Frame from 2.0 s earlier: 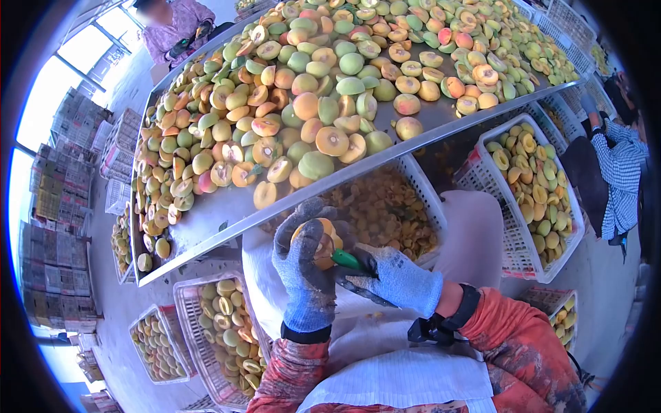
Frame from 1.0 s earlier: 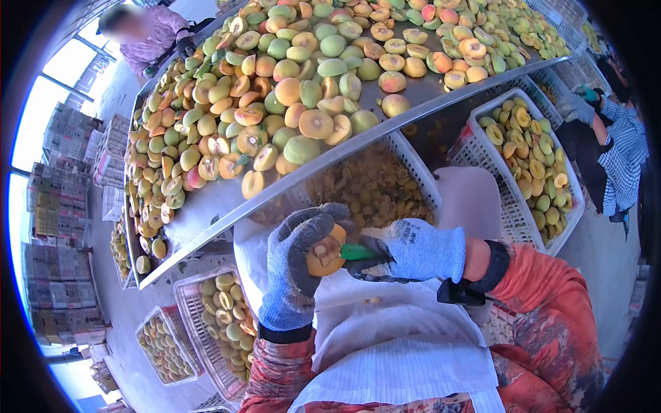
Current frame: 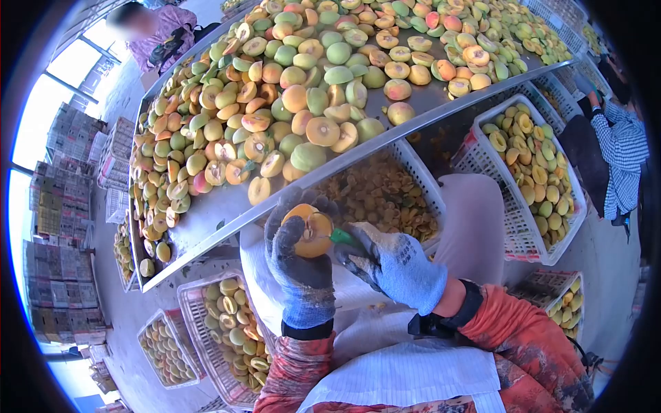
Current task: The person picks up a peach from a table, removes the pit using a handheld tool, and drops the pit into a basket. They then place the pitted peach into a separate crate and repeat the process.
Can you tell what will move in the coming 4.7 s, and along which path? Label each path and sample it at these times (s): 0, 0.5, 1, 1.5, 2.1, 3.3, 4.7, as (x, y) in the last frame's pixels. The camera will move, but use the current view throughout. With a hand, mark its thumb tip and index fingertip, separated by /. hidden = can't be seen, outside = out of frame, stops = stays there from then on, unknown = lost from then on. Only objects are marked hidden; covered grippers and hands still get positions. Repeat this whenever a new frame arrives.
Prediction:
green-handled pitting tool: (342, 237) (334, 259) (339, 237) (345, 243) (388, 220) (310, 246) (387, 218)
orange peach half: (308, 230) (314, 247) (314, 225) (328, 218) (262, 231) hidden hidden
small yellow peach half: (259, 190) (259, 190) (259, 190) (259, 190) (259, 190) (278, 232) hidden
yellow-orange peach half: (322, 131) (322, 131) (322, 131) (322, 131) (322, 131) (322, 131) (231, 177)
left hand: (294, 223)/(295, 192) (295, 225)/(300, 211) (310, 210)/(302, 189) (311, 194)/(317, 189) (238, 206)/(263, 198) (256, 216)/(267, 195) (222, 165)/(237, 149)
right hand: (344, 259)/(352, 233) (333, 278)/(336, 268) (342, 256)/(350, 224) (346, 271)/(343, 250) (396, 244)/(384, 234) (317, 269)/(325, 235) (383, 238)/(389, 232)

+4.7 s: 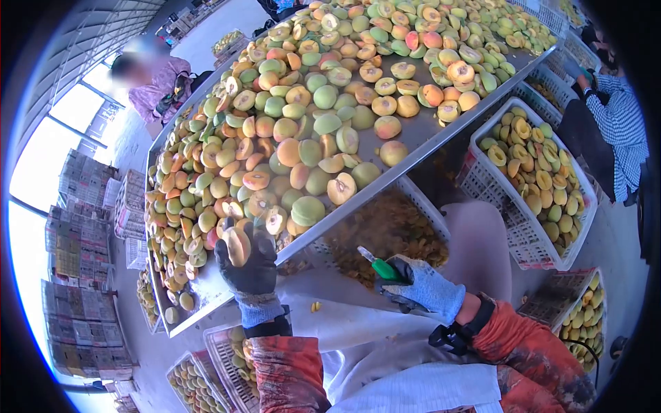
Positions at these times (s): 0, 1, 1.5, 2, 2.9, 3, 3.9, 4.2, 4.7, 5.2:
green-handled pitting tool: (383, 268) (347, 313) (345, 294) (346, 303) (383, 267) (396, 258) (401, 262) (371, 282) (342, 300) (347, 307)
yellow-orange peach half: (237, 246) (320, 300) (322, 276) (320, 285) (276, 286) hidden hidden hidden hidden hidden
large green-skinned peach half: (307, 211) (307, 211) (307, 211) (307, 211) (307, 211) (307, 211) (268, 210) (280, 260) (319, 295) (326, 308)
left hand: (226, 237)/(238, 218) (294, 290)/(298, 270) (301, 264)/(307, 251) (307, 265)/(315, 252) (249, 269)/(276, 261) (231, 324)/(231, 317) (266, 222)/(266, 202) (247, 251)/(278, 232) (288, 280)/(322, 273) (304, 291)/(320, 287)
right hand: (379, 289)/(387, 281) (345, 330)/(344, 304) (359, 311)/(361, 286) (353, 332)/(358, 316) (393, 285)/(389, 272) (401, 274)/(408, 258) (397, 281)/(406, 263) (375, 302)/(375, 271) (368, 310)/(349, 282) (387, 317)/(361, 289)

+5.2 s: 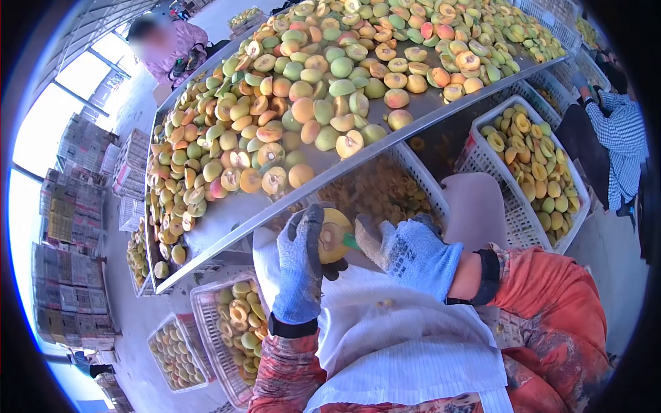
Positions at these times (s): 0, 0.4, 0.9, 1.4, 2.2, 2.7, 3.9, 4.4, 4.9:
green-handled pitting tool: (350, 242) (355, 246) (353, 229) (352, 230) (343, 237) (346, 224) (376, 194) (388, 186) (340, 230)
large green-skinned peach half: (332, 235) (334, 240) (317, 223) (322, 221) (316, 217) (328, 204) (336, 183) (331, 172) (313, 226)
left hand: (315, 208)/(327, 214) (308, 225)/(314, 211) (306, 210)/(328, 206) (291, 209)/(305, 197) (302, 211)/(300, 197) (325, 181)/(326, 177) (337, 171)/(329, 165) (301, 154)/(335, 154) (284, 205)/(307, 192)
right hand: (389, 256)/(366, 224) (373, 268)/(362, 233) (371, 248)/(357, 218) (374, 250)/(364, 212) (349, 261)/(346, 232) (352, 253)/(359, 228) (382, 221)/(378, 207) (387, 203)/(394, 182) (356, 236)/(342, 209)

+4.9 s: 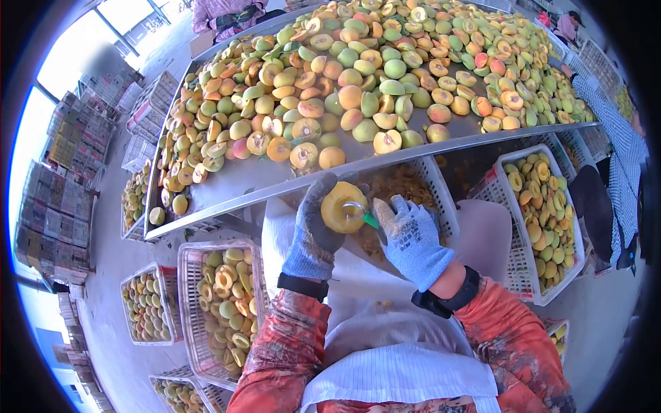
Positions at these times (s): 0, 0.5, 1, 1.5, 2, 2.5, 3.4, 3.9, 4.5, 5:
green-handled pitting tool: (370, 219) (364, 249) (357, 254) (412, 218) (430, 201) (393, 203) (392, 218) (392, 225) (387, 224) (380, 239)
yellow peach half: (387, 142) (387, 142) (387, 142) (387, 142) (376, 146) (370, 191) (378, 209) (378, 211) (378, 213) (367, 217)
left hand: (321, 179)/(345, 174) (356, 213)/(345, 191) (307, 190)/(333, 180) (309, 158)/(308, 153) (382, 142)/(370, 132) (360, 174)/(370, 166) (363, 184)/(377, 181) (375, 197)/(373, 181) (371, 184)/(373, 183) (368, 190)/(374, 188)
right hand: (382, 228)/(378, 199) (361, 265)/(361, 246) (355, 270)/(349, 249) (414, 234)/(418, 206) (428, 216)/(430, 197) (392, 219)/(404, 201) (393, 237)/(405, 209) (393, 247)/(403, 223) (400, 250)/(402, 216) (376, 267)/(380, 237)

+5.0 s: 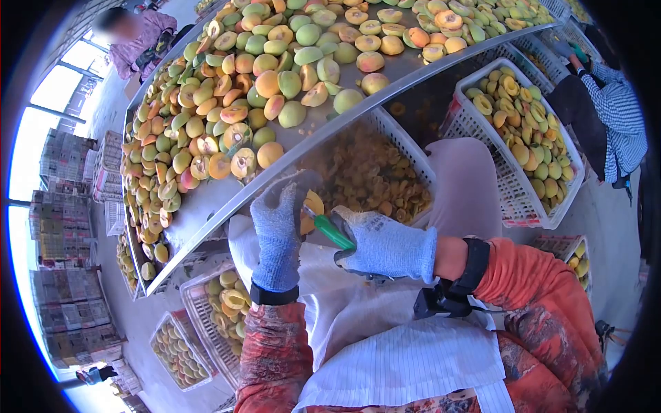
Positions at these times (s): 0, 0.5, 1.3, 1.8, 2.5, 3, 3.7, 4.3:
green-handled pitting tool: (332, 231) (335, 214) (373, 180) (348, 187) (320, 237) (359, 189) (344, 180) (311, 238)
yellow peach half: (310, 212) (309, 191) (279, 191) (303, 189) (299, 210) hidden hidden hidden
deep orange peach half: (271, 155) (271, 155) (271, 155) (271, 155) (271, 155) (271, 155) (237, 186) (262, 231)
left hand: (297, 185)/(307, 177) (287, 162)/(310, 158) (246, 179)/(271, 161) (266, 180)/(287, 161) (269, 196)/(288, 178) (218, 208)/(211, 201) (207, 172)/(237, 158) (236, 226)/(261, 208)
right hand: (335, 265)/(334, 227) (340, 241)/(323, 225) (373, 198)/(375, 171) (343, 209)/(349, 182) (323, 255)/(317, 228) (360, 206)/(357, 171) (345, 203)/(342, 168) (319, 262)/(315, 224)

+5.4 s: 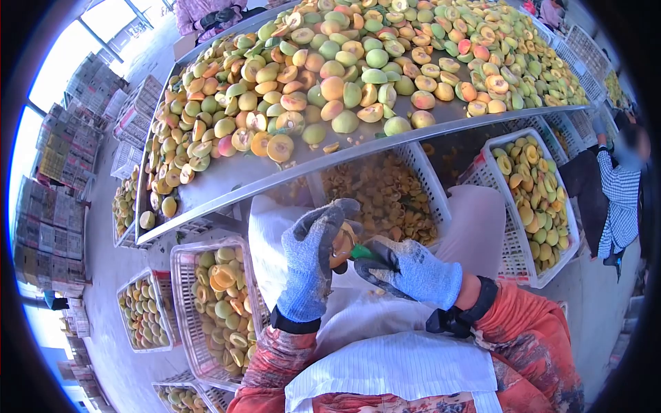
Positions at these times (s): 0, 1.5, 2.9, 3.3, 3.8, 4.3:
green-handled pitting tool: (360, 252) (356, 229) (394, 205) (385, 199) (402, 170) (379, 190)
deep orange peach half: (340, 246) (340, 215) (377, 175) (371, 174) (349, 151) (343, 196)
left hand: (334, 211)/(347, 207) (320, 193)/(332, 184) (378, 159)/(378, 149) (363, 150)/(370, 151) (333, 134)/(347, 129) (335, 192)/(340, 177)
right hand: (363, 271)/(368, 251) (353, 237)/(355, 254) (401, 226)/(379, 213) (383, 223)/(379, 200) (397, 186)/(397, 179) (375, 208)/(377, 176)

